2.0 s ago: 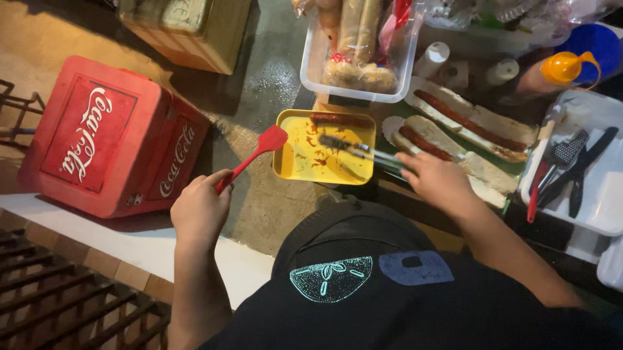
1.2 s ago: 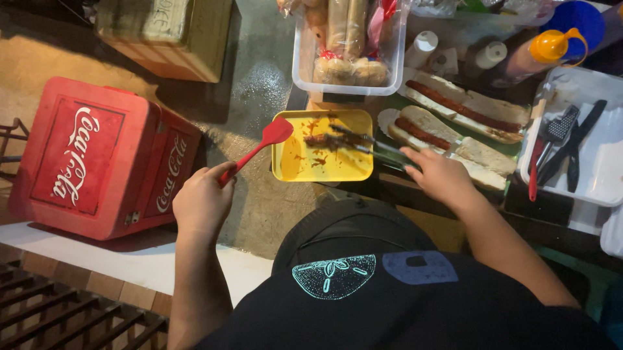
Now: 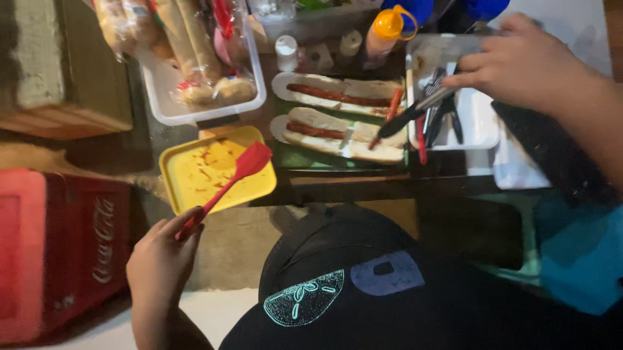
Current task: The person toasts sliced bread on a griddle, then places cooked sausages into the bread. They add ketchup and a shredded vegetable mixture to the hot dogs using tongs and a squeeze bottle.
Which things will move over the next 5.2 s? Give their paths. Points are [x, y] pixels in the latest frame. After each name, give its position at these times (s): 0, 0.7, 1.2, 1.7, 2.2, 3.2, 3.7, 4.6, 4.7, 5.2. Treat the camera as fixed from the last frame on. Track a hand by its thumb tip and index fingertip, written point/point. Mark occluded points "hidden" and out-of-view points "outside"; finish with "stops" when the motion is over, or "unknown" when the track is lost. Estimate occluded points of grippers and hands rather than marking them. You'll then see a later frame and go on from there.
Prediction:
red silicone spatula: [230, 183] [281, 224] [304, 194] [313, 138] [307, 133] [411, 114] [458, 122] [463, 111] stops
metal tongs with black tips: [419, 109] [373, 113] [385, 87] [417, 125] [414, 129] [476, 115] [479, 127] [479, 133] stops
cooked sausage: [391, 111] [385, 129] [382, 128] [379, 131] [377, 133] [376, 145] stops
left hand: [201, 227]/[198, 211] [271, 280]/[260, 266] [288, 239]/[278, 225] [284, 177]/[287, 164] [277, 168]/[279, 155] [397, 157]/[398, 159] [441, 172]/[447, 169] [258, 246]/[245, 229] [267, 233]/[256, 213] [479, 77]/outside
right hand: [481, 77]/[455, 75] [362, 98]/[365, 98] [408, 58]/[398, 59] [453, 131]/[446, 114] [450, 135]/[443, 124] [462, 172]/[489, 145] [471, 156]/[490, 131] outside outside outside

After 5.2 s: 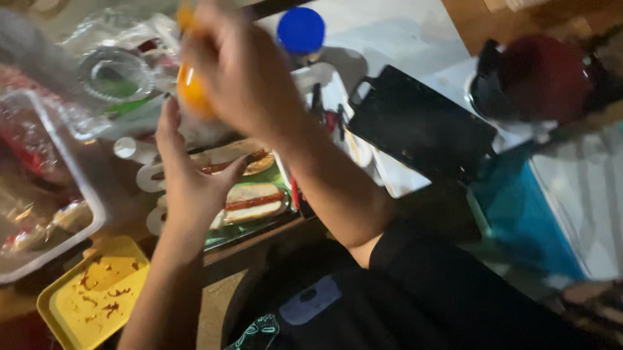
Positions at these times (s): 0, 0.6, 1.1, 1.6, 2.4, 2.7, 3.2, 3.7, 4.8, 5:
ketchup squeeze bottle with orange cap: [200, 97] [263, 224] [248, 235] [247, 258] [258, 228] [269, 218] [269, 216] [279, 179] [246, 176] [245, 169]
left hand: [240, 166]/[170, 117] [277, 246]/[258, 206] [198, 222]/[190, 216] [220, 263]/[225, 245] [249, 311]/[250, 299] [267, 306]/[269, 292] [253, 282]/[249, 276] [208, 228]/[213, 224] [223, 251]/[225, 252] [224, 250]/[227, 250]
right hand: [191, 47]/[203, 53] [287, 236]/[272, 208] [290, 229]/[273, 215] [268, 235]/[258, 213] [287, 217]/[243, 198] [294, 210]/[249, 192] [297, 205]/[269, 199] [305, 168]/[292, 159] [236, 188]/[249, 155] [234, 182]/[247, 154]

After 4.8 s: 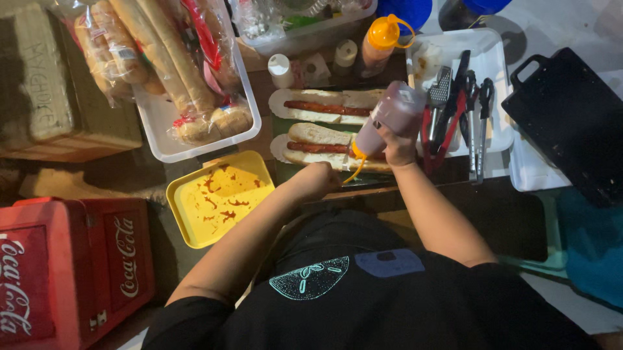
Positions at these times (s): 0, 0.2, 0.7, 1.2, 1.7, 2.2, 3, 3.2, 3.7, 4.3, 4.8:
ketchup squeeze bottle with orange cap: [387, 119] [390, 111] [400, 120] [421, 110] [433, 120] [401, 97] [327, 93] [330, 101] [350, 89] [364, 98] [391, 77]
left hand: [337, 184]/[335, 186] [338, 183]/[338, 185] [346, 184]/[345, 184] [357, 178]/[352, 178] [369, 184]/[365, 184] [323, 166]/[329, 164] [276, 171]/[278, 172] [280, 175]/[282, 176] [296, 169]/[299, 168] [313, 174]/[314, 175] [324, 153]/[327, 153]
right hand: [379, 127]/[404, 98] [379, 121]/[404, 96] [389, 123]/[412, 99] [408, 121]/[436, 99] [422, 124]/[456, 97] [394, 106]/[423, 76] [317, 106]/[346, 76] [319, 108]/[347, 76] [338, 103]/[370, 73] [352, 109]/[380, 80] [380, 89]/[414, 55]

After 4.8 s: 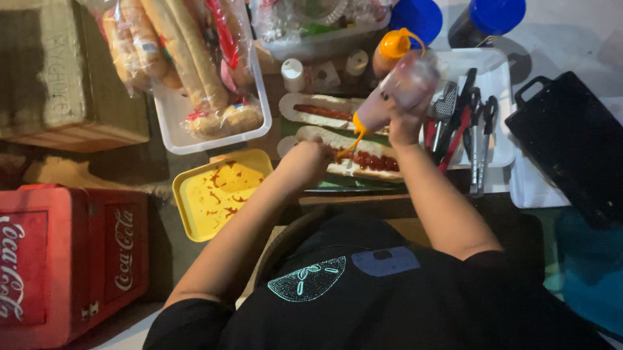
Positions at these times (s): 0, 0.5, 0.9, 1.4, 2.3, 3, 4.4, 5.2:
ketchup squeeze bottle with orange cap: [397, 92] [390, 83] [396, 81] [419, 75] [431, 65] [312, 60] [367, 64] [407, 137]
left hand: [327, 161]/[330, 161] [333, 155]/[335, 160] [337, 156]/[338, 156] [354, 150]/[358, 151] [342, 147]/[347, 141] [275, 140]/[279, 137] [319, 146]/[318, 145] [367, 170]/[372, 163]
right hand: [386, 103]/[420, 72] [374, 94]/[406, 61] [382, 90]/[415, 58] [400, 89]/[446, 59] [412, 83]/[459, 46] [303, 76]/[325, 43] [352, 75]/[378, 44] [430, 126]/[408, 120]

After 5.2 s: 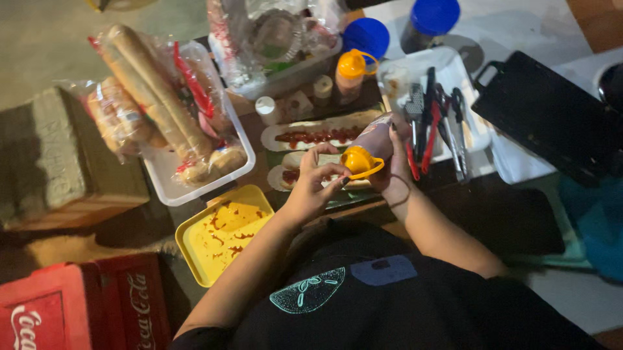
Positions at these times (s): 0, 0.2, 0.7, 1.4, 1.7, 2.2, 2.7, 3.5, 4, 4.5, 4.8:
ketchup squeeze bottle with orange cap: [373, 144] [397, 155] [468, 124] outside [396, 23] [404, 22] stops
clear jar of shredded vegetables: [364, 56] [364, 56] [364, 56] [364, 56] [364, 56] [355, 62] [366, 32] [352, 164] [329, 191] [323, 209] [304, 220]
blue jar lid: [366, 38] [366, 38] [366, 38] [366, 38] [366, 38] [354, 45] [365, 5] [387, 146] [369, 176] [357, 203] [331, 218]
left hand: [343, 183]/[346, 175] [366, 199]/[368, 186] [335, 195]/[323, 158] [280, 236]/[258, 220] [285, 247]/[264, 233] [288, 236]/[269, 221] [286, 239]/[270, 224] [330, 183]/[351, 133] [316, 236]/[311, 163] [290, 223]/[334, 187] [271, 252]/[293, 193]
right hand: [394, 128]/[374, 127] [418, 144]/[397, 141] [492, 120]/[464, 113] outside [393, 16]/[388, 6] [379, 65]/[341, 22] [387, 31]/outside [393, 210]/[375, 106] [357, 226]/[364, 151] [358, 280]/[313, 225] [344, 275]/[295, 215]

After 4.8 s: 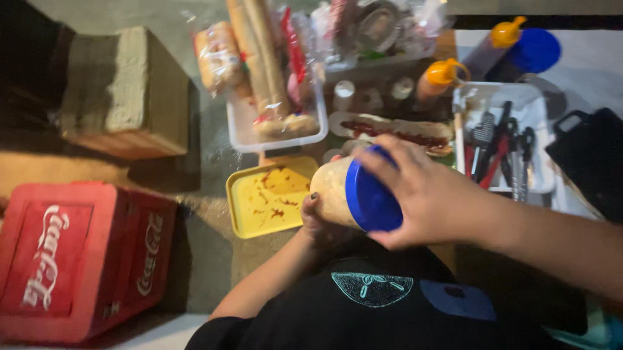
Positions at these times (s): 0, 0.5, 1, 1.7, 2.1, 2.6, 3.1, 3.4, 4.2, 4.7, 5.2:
clear jar of shredded vegetables: [341, 192] [301, 201] [295, 176] [415, 148] [439, 152] [441, 177] [416, 160] [387, 170] [188, 246] [130, 286] [164, 239]
blue jar lid: [374, 190] [329, 192] [321, 178] [463, 151] [548, 149] outside [540, 227] [507, 170] [355, 168] [310, 107] [303, 114]
left hand: [315, 197]/[345, 158] [277, 214]/[298, 169] [282, 180]/[315, 140] [412, 146]/[449, 126] [440, 134]/[477, 128] [434, 152]/[472, 152] [415, 147]/[457, 147] [383, 152]/[423, 145] [200, 228]/[219, 194] [143, 261]/[170, 218] [243, 180]/[281, 155]
right hand: [379, 236]/[356, 162] [333, 234]/[304, 167] [323, 229]/[292, 147] [449, 196]/[490, 86] [565, 187]/[515, 226] outside [528, 243]/[578, 232] [488, 179]/[543, 166] [359, 193]/[375, 152] [301, 135]/[330, 97] [309, 148]/[338, 103]

